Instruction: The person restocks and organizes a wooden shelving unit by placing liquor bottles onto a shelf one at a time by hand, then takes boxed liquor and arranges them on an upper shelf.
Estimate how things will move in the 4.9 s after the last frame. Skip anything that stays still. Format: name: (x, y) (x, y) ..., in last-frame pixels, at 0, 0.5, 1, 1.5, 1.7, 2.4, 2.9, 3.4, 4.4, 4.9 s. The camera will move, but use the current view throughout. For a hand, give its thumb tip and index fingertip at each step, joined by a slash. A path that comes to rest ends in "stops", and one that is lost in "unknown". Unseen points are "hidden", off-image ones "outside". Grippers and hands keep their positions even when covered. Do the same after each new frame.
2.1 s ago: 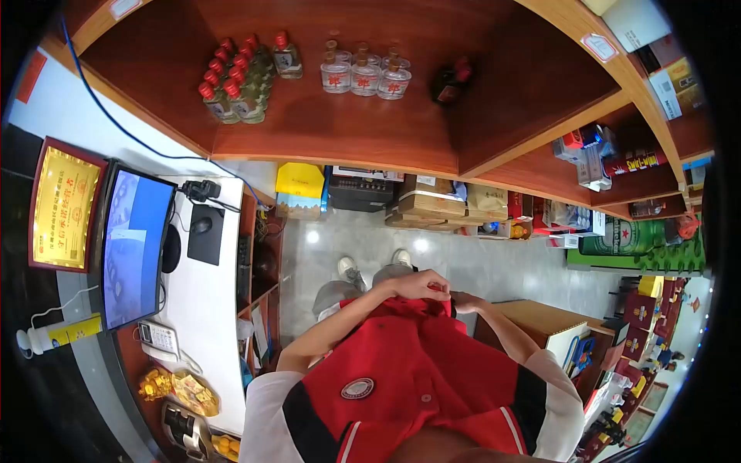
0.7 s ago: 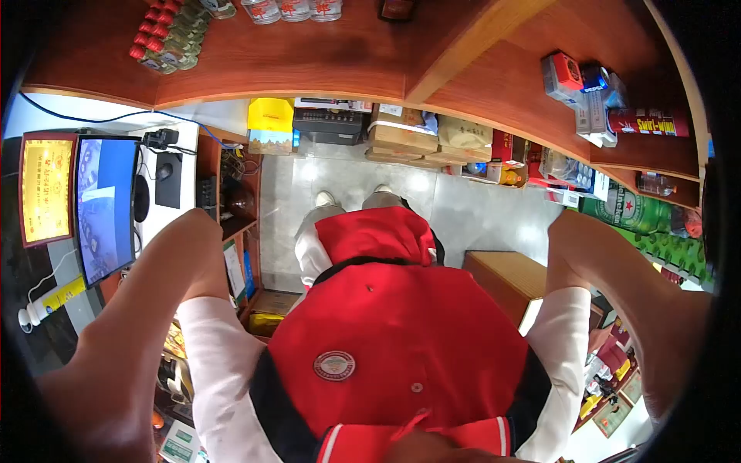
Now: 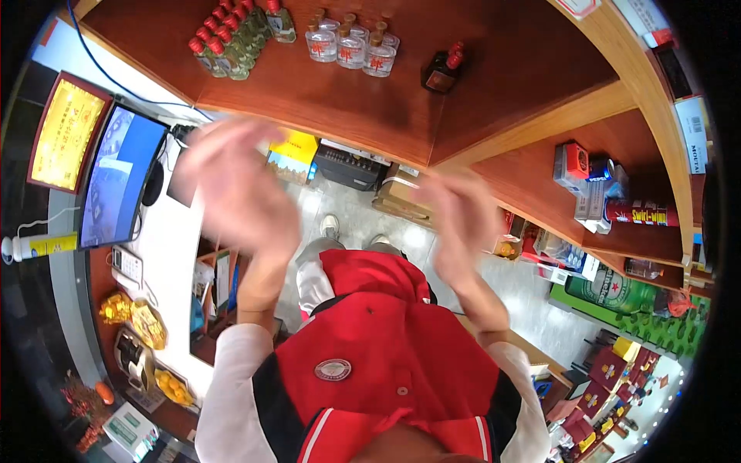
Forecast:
small clear liquor bottle with gold cap: (379, 58) (385, 57) (370, 88) (463, 225) (511, 199) (513, 110) (512, 101) stops
small clear liquor bottle with gold cap: (351, 50) (351, 50) (351, 50) (351, 50) (351, 50) (351, 50) (351, 50) (351, 50) (355, 119) (481, 224)
left hand: (266, 141)/(269, 131) (382, 45)/(368, 37) (354, 75)/(354, 67) (458, 230)/(461, 211) (516, 200)/(521, 185) (520, 129)/(515, 98) (524, 145)/(522, 121) (350, 67)/(339, 58) (334, 118)/(330, 106) (472, 235)/(480, 211)
right hand: (440, 195)/(440, 181) (380, 69)/(397, 58) (373, 104)/(386, 94) (460, 230)/(479, 220) (498, 204)/(515, 196) (514, 114)/(513, 107) (511, 111)/(513, 105) (396, 190)/(399, 194) (363, 130)/(369, 114) (478, 227)/(494, 210)

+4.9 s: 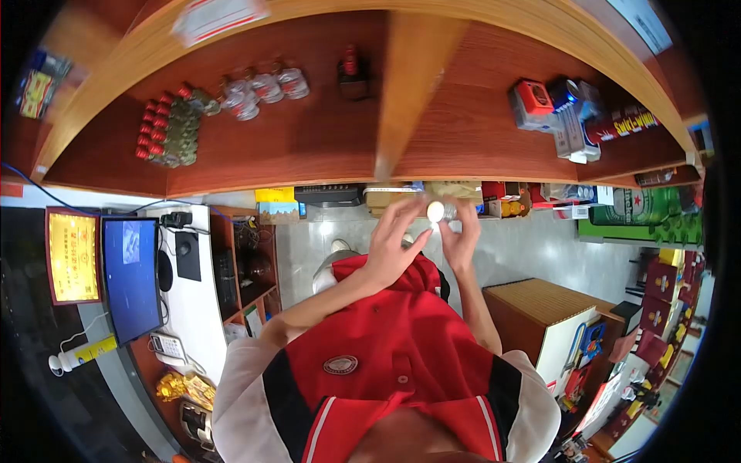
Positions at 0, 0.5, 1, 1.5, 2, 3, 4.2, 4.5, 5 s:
small clear liquor bottle with gold cap: (440, 213) (440, 109) (429, 86) hidden hidden hidden (429, 85) stops
small clear liquor bottle with gold cap: (241, 105) (241, 105) (241, 105) (241, 105) (240, 100) (347, 221) (429, 103) stops
left hand: (426, 232)/(422, 206) (453, 121)/(433, 99) (455, 116)/(432, 89) (371, 194)/(369, 191) (243, 102)/(211, 105) (339, 235)/(308, 216) (449, 123)/(422, 97) (441, 171)/(432, 157) (274, 102)/(260, 98)
right hand: (438, 217)/(445, 196) (450, 122)/(456, 107) (441, 102)/(443, 87) (427, 187)/(432, 196) (260, 149)/(263, 138) (355, 227)/(351, 210) (444, 114)/(441, 101) (449, 141)/(455, 141) (305, 171)/(307, 161)

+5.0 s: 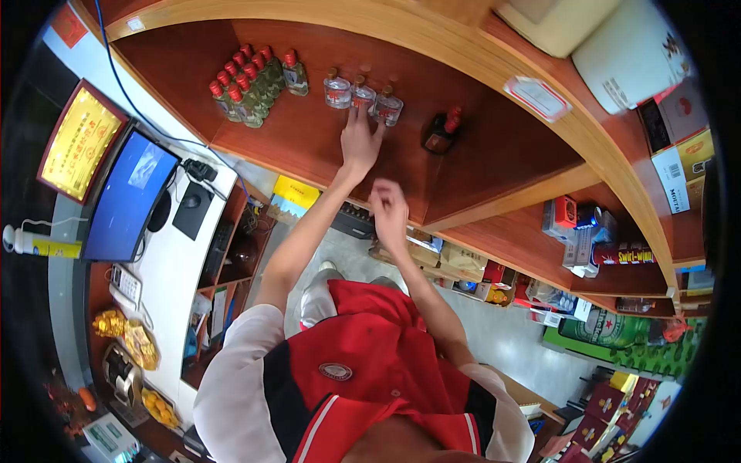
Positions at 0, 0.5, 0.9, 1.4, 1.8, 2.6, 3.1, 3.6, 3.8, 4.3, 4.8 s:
small clear liquor bottle with gold cap: (389, 108) (393, 107) (374, 167) (458, 277) (512, 225) (517, 173) stops
small clear liquor bottle with gold cap: (364, 96) (364, 96) (364, 96) (364, 96) (364, 96) (364, 96) (364, 96) (364, 96) (369, 101) (364, 166) (423, 275)
left hand: (381, 120)/(370, 109) (389, 96)/(378, 92) (361, 161)/(354, 152) (449, 289)/(452, 263) (512, 243)/(516, 214) (524, 209)/(520, 180) (413, 237)/(412, 234) (367, 91)/(351, 82) (367, 90)/(355, 84) (343, 151)/(337, 145) (411, 276)/(408, 261)
right hand: (375, 193)/(379, 185) (385, 116)/(400, 112) (371, 177)/(385, 168) (446, 282)/(464, 272) (505, 231)/(518, 227) (513, 179)/(525, 178) (441, 272)/(443, 284) (347, 212)/(352, 218) (358, 185)/(360, 189) (359, 185)/(381, 165) (425, 285)/(439, 272)

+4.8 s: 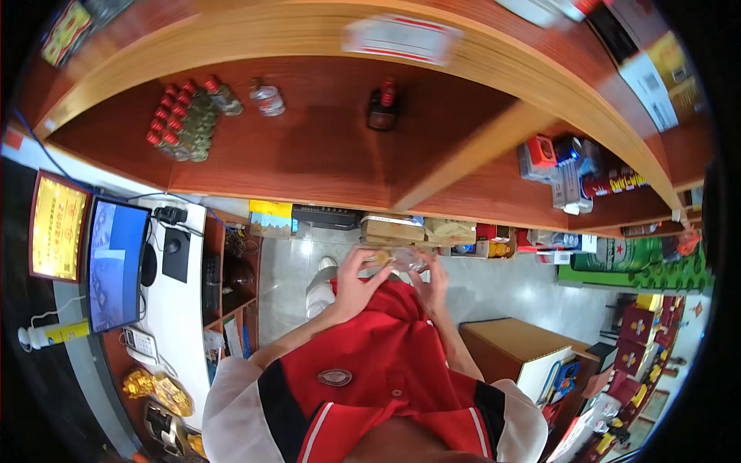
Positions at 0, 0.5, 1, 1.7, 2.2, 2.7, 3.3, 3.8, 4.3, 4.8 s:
small clear liquor bottle with gold cap: (402, 259) (476, 178) (470, 140) hidden hidden hidden (473, 133) stops
small clear liquor bottle with gold cap: (267, 100) (267, 100) (267, 100) (267, 100) (264, 98) (284, 156) (433, 249) (477, 171) (480, 151) (473, 149)
left hand: (386, 266)/(378, 252) (487, 192)/(479, 166) (482, 208)/(482, 192) (278, 118)/(252, 113) (276, 93)/(252, 93) (277, 142)/(265, 144) (435, 261)/(422, 231) (486, 183)/(472, 157) (486, 179)/(476, 149) (478, 206)/(476, 186)
right hand: (407, 269)/(416, 252) (480, 192)/(491, 183) (474, 151)/(485, 145) (455, 214)/(461, 216) (354, 261)/(356, 261) (289, 176)/(301, 158) (432, 260)/(443, 245) (478, 187)/(485, 173) (477, 166)/(483, 156) (472, 161)/(482, 153)

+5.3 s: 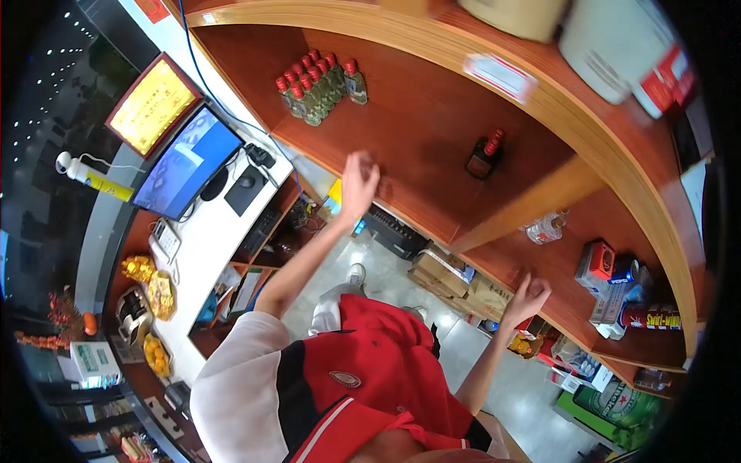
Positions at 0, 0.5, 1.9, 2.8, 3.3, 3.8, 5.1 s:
small greenish liquor bottle with red cap: (355, 84) (357, 79) (366, 227) (507, 249) (504, 226) (556, 267) (577, 219)
left hand: (377, 167)/(368, 155) (363, 83)/(340, 64) (347, 210)/(365, 197) (511, 264)/(510, 234) (508, 249)/(507, 216) (552, 286)/(563, 254) (509, 299)/(514, 289)
right hand: (528, 275)/(535, 278) (389, 292)/(390, 294) (358, 255)/(388, 239) (503, 263)/(518, 252) (504, 242)/(516, 228) (550, 277)/(560, 267) (557, 266)/(559, 275)

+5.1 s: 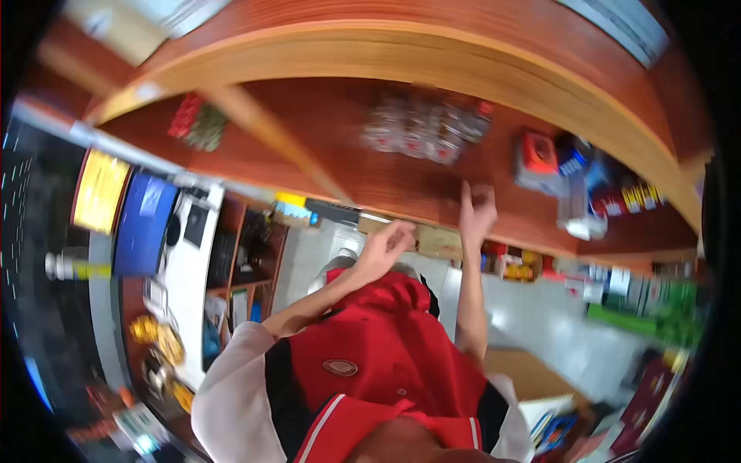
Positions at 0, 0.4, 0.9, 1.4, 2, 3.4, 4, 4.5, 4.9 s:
small greenish liquor bottle with red cap: (199, 138) (199, 138) (202, 135) (204, 148) (286, 232) (473, 139) (480, 137) hidden hidden
left hand: (416, 233)/(418, 221) (265, 208)/(261, 205) (201, 136)/(178, 134) (196, 147)/(181, 145) (265, 235)/(261, 210) (474, 182)/(469, 155) (459, 200)/(456, 188) (228, 175)/(221, 172) (205, 127)/(186, 124)
right hand: (467, 178)/(477, 187) (362, 260)/(372, 273) (295, 231)/(305, 249) (262, 231)/(268, 239) (288, 254)/(291, 226) (475, 157)/(485, 141) (469, 150)/(483, 137) (373, 258)/(376, 266) (272, 227)/(277, 235)

